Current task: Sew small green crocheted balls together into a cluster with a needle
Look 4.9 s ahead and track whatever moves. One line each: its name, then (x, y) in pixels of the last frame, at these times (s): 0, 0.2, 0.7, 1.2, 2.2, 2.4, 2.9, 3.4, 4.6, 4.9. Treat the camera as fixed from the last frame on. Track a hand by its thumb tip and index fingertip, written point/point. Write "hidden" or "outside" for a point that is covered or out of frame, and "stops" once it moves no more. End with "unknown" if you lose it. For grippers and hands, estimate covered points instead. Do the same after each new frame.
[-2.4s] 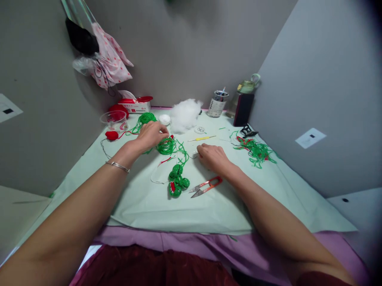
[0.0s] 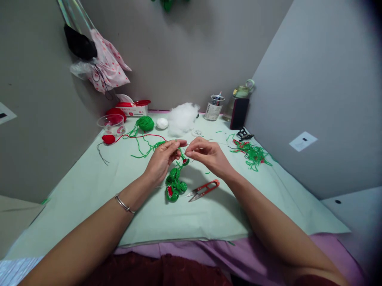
small red and green crocheted piece: (186, 161) (184, 162) (182, 163) (182, 164) (183, 163) (184, 163) (186, 163) hidden (177, 161) (177, 161)
left hand: (183, 143)/(187, 145) (187, 149)/(193, 148) (186, 152)/(193, 142) (186, 153)/(192, 141) (185, 154)/(191, 143) (186, 154)/(192, 143) (183, 155)/(189, 145) (180, 157)/(190, 148) (179, 153)/(185, 154) (184, 152)/(183, 152)
right hand: (187, 152)/(188, 154) (195, 142)/(196, 143) (187, 150)/(185, 152) (187, 151)/(186, 153) (188, 152)/(186, 155) (188, 151)/(186, 154) (187, 152)/(188, 155) (187, 152)/(188, 156) (188, 151)/(188, 154) (185, 153)/(186, 156)

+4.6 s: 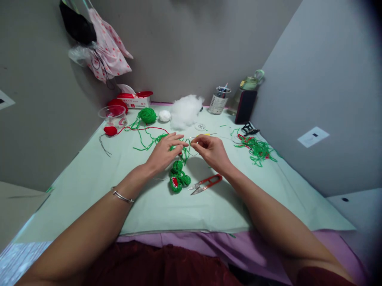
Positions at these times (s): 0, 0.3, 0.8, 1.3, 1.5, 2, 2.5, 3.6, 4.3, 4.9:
small red and green crocheted piece: (180, 154) (180, 154) (180, 152) (182, 152) (187, 150) (184, 152) (181, 153) (193, 153) (191, 161) (199, 155)
metal sewing needle: (190, 142) (186, 143) (187, 143) (187, 144) (189, 143) (187, 144) (188, 144) (197, 136) (197, 135) (201, 127)
left hand: (182, 146)/(189, 147) (188, 145)/(186, 145) (183, 146)/(180, 147) (181, 144)/(176, 145) (179, 142)/(174, 142) (186, 143)/(181, 143) (184, 138)/(179, 144) (195, 153)/(193, 146) (191, 143)/(188, 149) (177, 168)/(180, 161)
right hand: (191, 144)/(191, 148) (188, 146)/(189, 149) (190, 147)/(188, 150) (189, 146)/(189, 149) (190, 145)/(190, 147) (189, 145)/(189, 149) (190, 146)/(190, 149) (196, 135)/(200, 139) (200, 133)/(202, 137) (202, 132)/(203, 135)

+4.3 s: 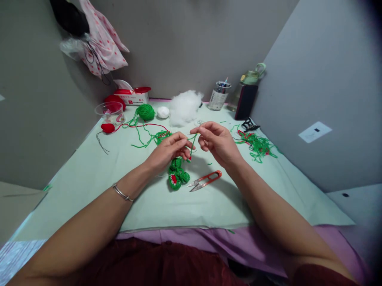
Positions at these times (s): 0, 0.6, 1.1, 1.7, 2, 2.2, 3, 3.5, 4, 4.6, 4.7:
green crocheted ball cluster: (177, 175) (178, 167) (180, 151) (192, 146) (188, 150) (188, 147) (191, 154) (183, 149) stops
small red and green crocheted piece: (189, 158) (198, 151) (190, 167) (203, 155) (201, 155) (191, 158) (187, 165) hidden hidden hidden hidden
metal sewing needle: (196, 131) (200, 123) (198, 124) (195, 127) (196, 128) (195, 128) (194, 129) (195, 128) (191, 139) stops
left hand: (190, 139)/(186, 145) (176, 165)/(179, 158) (179, 149)/(178, 139) (185, 139)/(186, 136) (191, 150)/(186, 146) (188, 148)/(184, 144) (191, 151)/(191, 151) (185, 137)/(182, 141) (188, 141)/(187, 142) stops
right hand: (199, 128)/(200, 133) (200, 128)/(202, 131) (185, 148)/(186, 147) (193, 134)/(197, 136) (194, 134)/(197, 136) (195, 132)/(198, 134) (193, 133)/(195, 135) (194, 136)/(195, 138) (190, 138)/(193, 141) stops

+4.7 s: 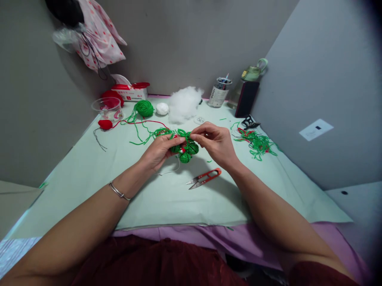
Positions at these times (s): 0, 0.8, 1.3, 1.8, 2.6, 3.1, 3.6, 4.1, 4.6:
green crocheted ball cluster: (185, 147) (182, 145) (190, 157) (184, 153) (182, 140) (181, 145) (182, 146) (182, 149) (184, 151)
left hand: (187, 138)/(186, 140) (188, 137)/(186, 137) (193, 153)/(192, 153) (190, 146)/(189, 146) (182, 135)/(177, 132) (182, 136)/(181, 131) (185, 137)/(183, 135) (186, 148)/(180, 142) (184, 149)/(185, 148)
right hand: (190, 135)/(192, 138) (186, 136)/(190, 141) (185, 145)/(185, 143) (193, 135)/(194, 134) (188, 136)/(194, 141) (183, 142)/(188, 142) (187, 137)/(191, 138) stops

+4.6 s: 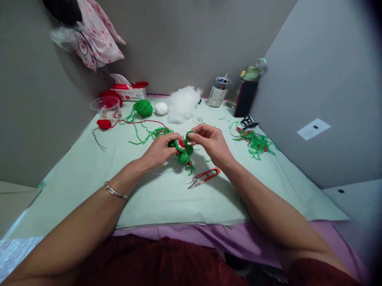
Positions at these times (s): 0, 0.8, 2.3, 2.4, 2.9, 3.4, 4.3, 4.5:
green crocheted ball cluster: (183, 151) (179, 150) (183, 153) (182, 155) (179, 148) (179, 138) (183, 151) (189, 148)
metal sewing needle: hidden hidden (194, 130) (191, 131) (200, 118) (201, 121) (213, 112) (217, 109)
left hand: (183, 148)/(184, 148) (187, 146)/(183, 141) (190, 145)/(187, 143) (191, 147)/(188, 145) (181, 137)/(183, 135) (180, 131)/(176, 131) (183, 143)/(182, 147) (185, 148)/(189, 150)
right hand: (186, 134)/(191, 137) (184, 145)/(186, 148) (194, 127)/(197, 134) (191, 130)/(195, 136) (204, 123)/(203, 116) (202, 126)/(203, 128) (210, 122)/(209, 124) (213, 118)/(212, 119)

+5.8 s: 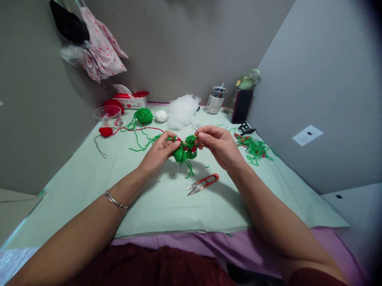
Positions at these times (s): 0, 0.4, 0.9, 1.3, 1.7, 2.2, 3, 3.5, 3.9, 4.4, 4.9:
green crocheted ball cluster: (184, 149) (182, 149) (182, 152) (183, 157) (182, 154) (181, 158) (181, 163) (179, 162) (182, 160) (178, 158) (177, 156)
metal sewing needle: (194, 127) (188, 142) (187, 144) (186, 145) (186, 141) (184, 145) (183, 145) (181, 146) (196, 132) (194, 134) (185, 138)
left hand: (186, 141)/(178, 141) (181, 137)/(179, 140) (181, 139)/(183, 141) (184, 141)/(184, 143) (185, 143)/(183, 142) (188, 148)/(184, 148) (188, 150)/(186, 153) (185, 150)/(182, 154) (189, 146)/(185, 149) (186, 145)/(183, 146) (185, 143)/(180, 145)
right hand: (197, 135)/(197, 135) (190, 143)/(188, 146) (190, 145)/(188, 148) (189, 146)/(188, 147) (191, 143)/(185, 142) (188, 146)/(184, 148) (185, 145)/(185, 146) (186, 146)/(183, 150) (194, 133)/(195, 138) (194, 133)/(195, 138) (186, 141)/(189, 143)

